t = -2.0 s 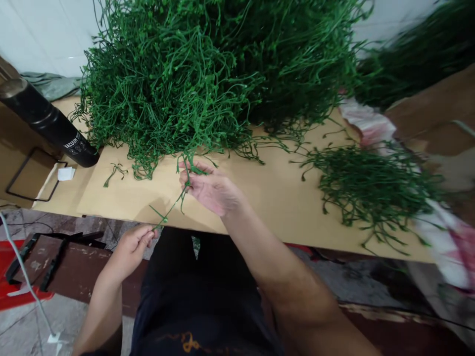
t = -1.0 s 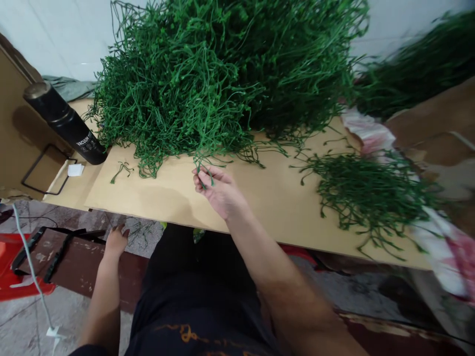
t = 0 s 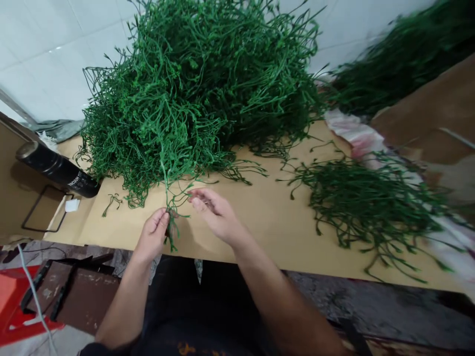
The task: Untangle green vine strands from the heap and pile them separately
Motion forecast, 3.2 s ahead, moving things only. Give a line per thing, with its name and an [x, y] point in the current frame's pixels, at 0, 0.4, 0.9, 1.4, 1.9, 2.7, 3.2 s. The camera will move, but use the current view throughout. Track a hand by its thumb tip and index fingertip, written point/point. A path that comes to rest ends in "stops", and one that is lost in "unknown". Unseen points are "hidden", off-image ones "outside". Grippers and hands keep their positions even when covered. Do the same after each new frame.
tangled bunch of green vines: [173, 210] [175, 217] [166, 241] [185, 241] [179, 230] [181, 228] [196, 188]
left hand: [172, 212]/[176, 217] [174, 232]/[178, 241] [161, 257]/[164, 270] [181, 266]/[187, 270] [177, 212]/[171, 201] [194, 211]/[196, 203] [195, 183]/[190, 171]
right hand: [190, 202]/[188, 200] [170, 208]/[177, 210] [194, 198]/[199, 206] [173, 218]/[175, 216] [179, 220]/[183, 223] [197, 217]/[197, 217] [219, 201]/[222, 203]

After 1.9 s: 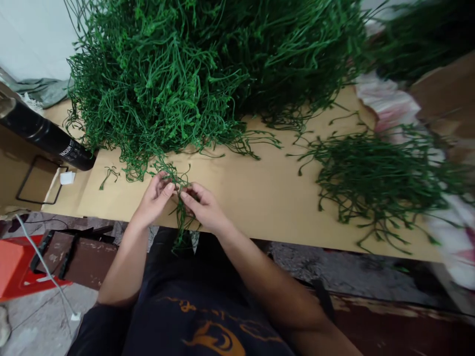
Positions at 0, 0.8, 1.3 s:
tangled bunch of green vines: [179, 203] [181, 201] [200, 158]
left hand: [177, 185]/[170, 174] [196, 182]/[199, 175] [199, 151]/[194, 139]
right hand: [179, 193]/[183, 197] [199, 189]/[198, 190] [225, 172]/[226, 175]

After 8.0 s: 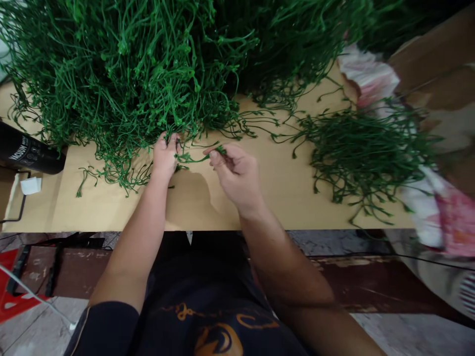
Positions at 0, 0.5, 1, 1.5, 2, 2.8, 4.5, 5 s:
tangled bunch of green vines: hidden [173, 157] [188, 154] [186, 153] [196, 158] [198, 170] [199, 158] [196, 160]
green vine strand: [202, 155] [178, 230] hidden hidden hidden hidden hidden hidden
right hand: [211, 152]/[205, 159] [213, 214]/[192, 213] [310, 144]/[275, 139] [221, 162]/[201, 166] [363, 129]/[301, 138] [228, 151]/[230, 169] [359, 132]/[362, 122] [215, 158]/[215, 171]

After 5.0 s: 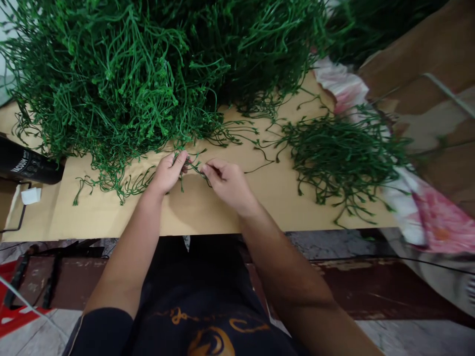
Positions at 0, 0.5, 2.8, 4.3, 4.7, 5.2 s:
tangled bunch of green vines: [184, 168] [186, 169] [177, 160] [190, 162] [177, 159] [186, 169]
green vine strand: hidden hidden hidden [208, 161] [217, 190] hidden
left hand: [187, 149]/[189, 161] [190, 153]/[187, 165] [168, 135]/[181, 150] [191, 162]/[195, 165] [178, 154]/[178, 160] [191, 155]/[189, 163]

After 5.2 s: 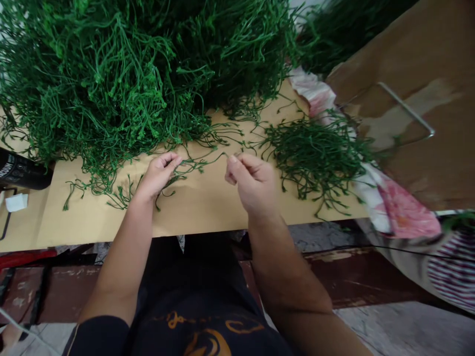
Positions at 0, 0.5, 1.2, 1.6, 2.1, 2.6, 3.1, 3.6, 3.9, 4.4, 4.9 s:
tangled bunch of green vines: [178, 170] [179, 170] [161, 163] [167, 166] [161, 172] [158, 171] [161, 176] [170, 180] [167, 183] [157, 176] [168, 183]
green vine strand: hidden [189, 168] [158, 229] hidden hidden hidden hidden hidden hidden hidden hidden
green vine strand: hidden hidden hidden hidden hidden hidden hidden [181, 172] [185, 173] [264, 155] hidden
left hand: [182, 156]/[180, 164] [184, 157]/[180, 164] [158, 147]/[158, 155] [169, 144]/[170, 156] [142, 143]/[150, 146] [143, 143]/[153, 144] [147, 152]/[151, 142] [165, 178]/[164, 189] [164, 176]/[163, 186] [147, 168]/[148, 178] [159, 175]/[159, 186]
right hand: [233, 157]/[235, 178] [193, 172]/[197, 165] [181, 229]/[190, 241] [290, 146]/[328, 121] [153, 189]/[167, 159] [158, 185]/[158, 169] [175, 173]/[176, 180] [185, 164]/[190, 180] [196, 160]/[191, 174] [284, 144]/[252, 169] [319, 148]/[306, 122]

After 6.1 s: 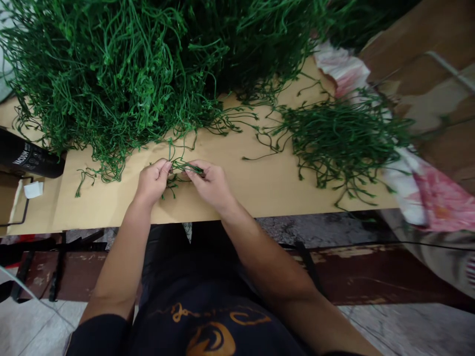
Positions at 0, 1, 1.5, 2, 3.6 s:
tangled bunch of green vines: [174, 173] [182, 177] [182, 178] [180, 170] [176, 175]
left hand: [170, 164]/[167, 176] [180, 171]/[182, 177] [180, 169]/[181, 175] [172, 167]/[173, 172] [173, 165]/[172, 175]
right hand: [186, 172]/[182, 173] [205, 194]/[220, 209] [205, 195]/[225, 211] [333, 157]/[306, 162] [343, 120]/[310, 136]

